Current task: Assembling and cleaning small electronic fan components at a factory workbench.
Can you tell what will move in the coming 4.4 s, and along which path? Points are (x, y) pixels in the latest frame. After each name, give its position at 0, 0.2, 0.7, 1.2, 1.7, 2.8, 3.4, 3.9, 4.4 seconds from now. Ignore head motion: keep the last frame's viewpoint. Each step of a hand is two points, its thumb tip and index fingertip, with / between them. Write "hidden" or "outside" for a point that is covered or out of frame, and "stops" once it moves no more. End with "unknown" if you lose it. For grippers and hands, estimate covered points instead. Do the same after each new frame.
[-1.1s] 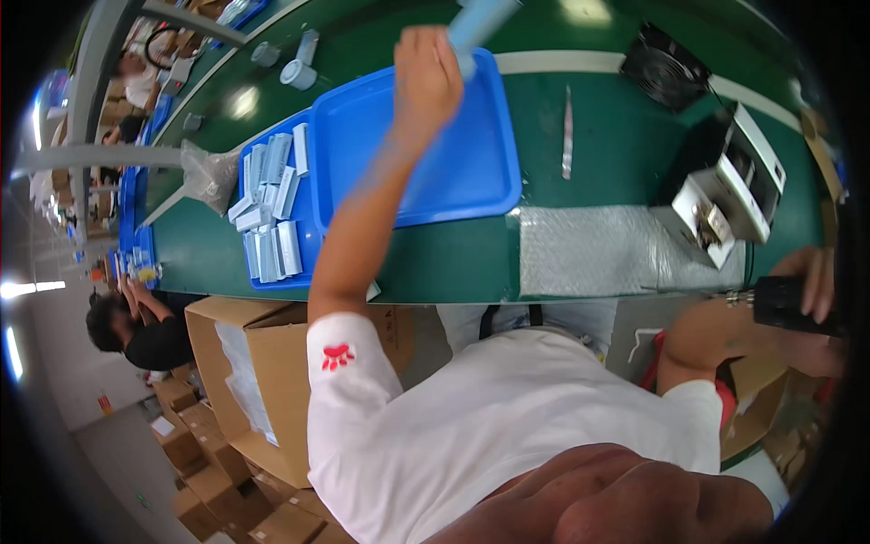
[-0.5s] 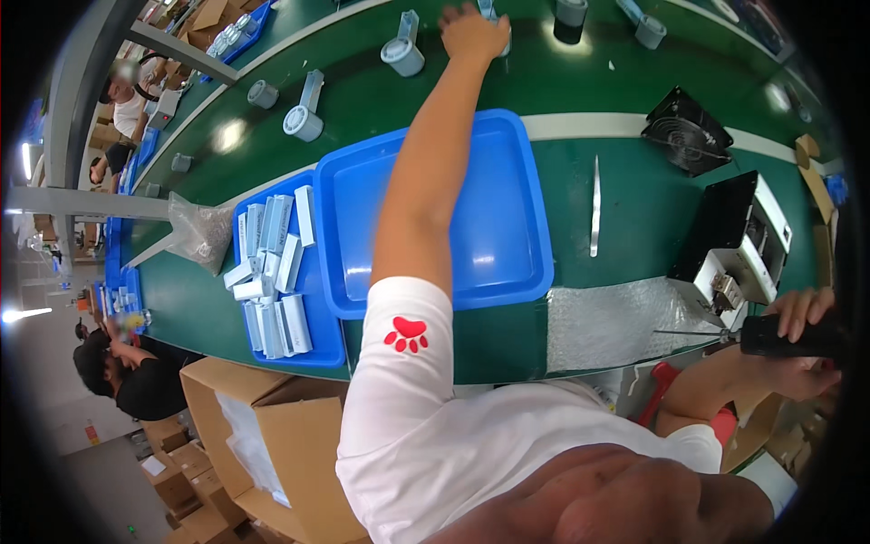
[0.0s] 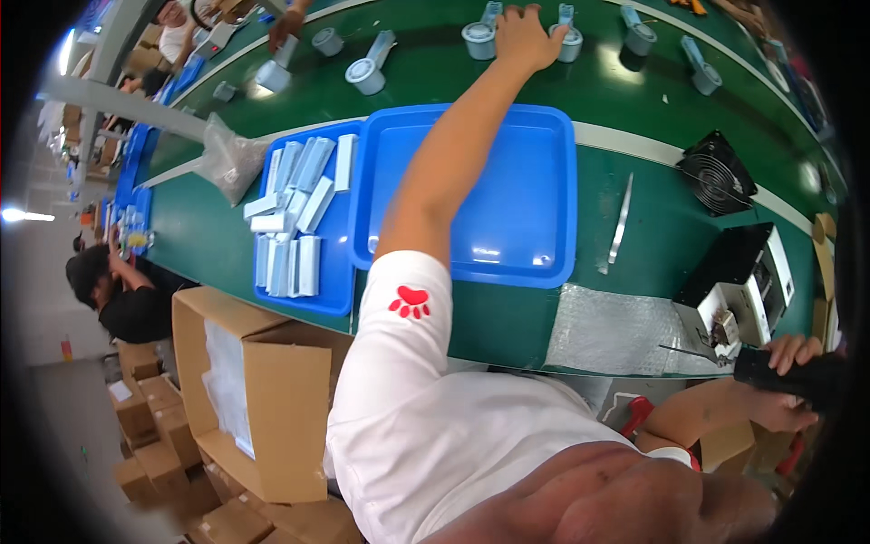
light blue handheld fan body: (370, 67) (370, 67) (447, 52) (646, 280) (659, 324) (660, 342) (662, 328) (666, 343) (665, 341)
black electric screwdriver: (786, 375) (783, 365) (774, 367) (806, 332) (792, 360) (753, 362) (761, 374) (769, 386) (751, 360)
left hand: (563, 34)/(531, 5) (425, 41)/(393, 19) (453, 72)/(430, 62) (608, 267)/(617, 265) (622, 312)/(630, 305) (629, 324)/(640, 321) (625, 318)/(635, 309) (632, 322)/(642, 315) (631, 322)/(641, 316)
right hand: (800, 435)/(829, 340) (801, 432)/(829, 335) (800, 430)/(830, 317) unknown

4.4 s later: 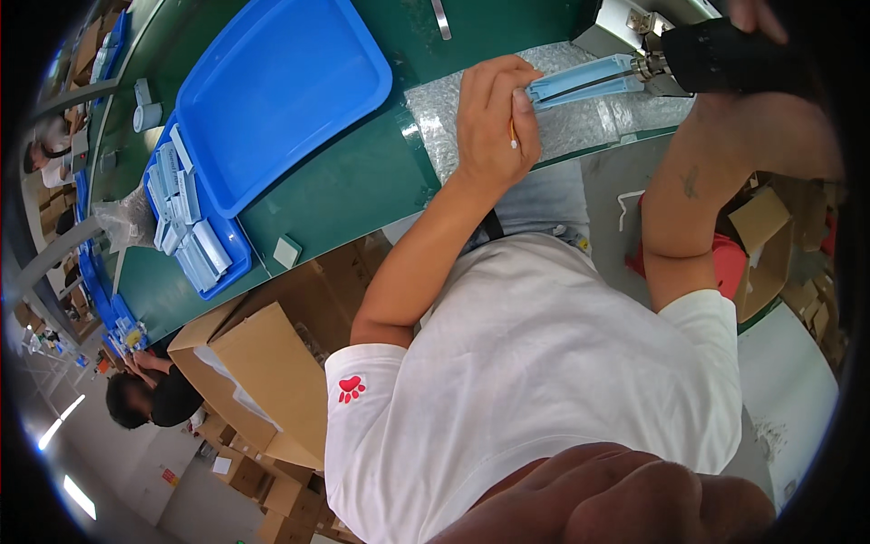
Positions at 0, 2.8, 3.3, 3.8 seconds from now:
light blue handheld fan body: (574, 83) (580, 86) (578, 79) (183, 17)
black electric screwdriver: (727, 58) hidden (746, 64) hidden
left hand: (522, 88)/(536, 77) (529, 94)/(541, 79) (525, 89)/(537, 77) (183, 8)/(168, 22)

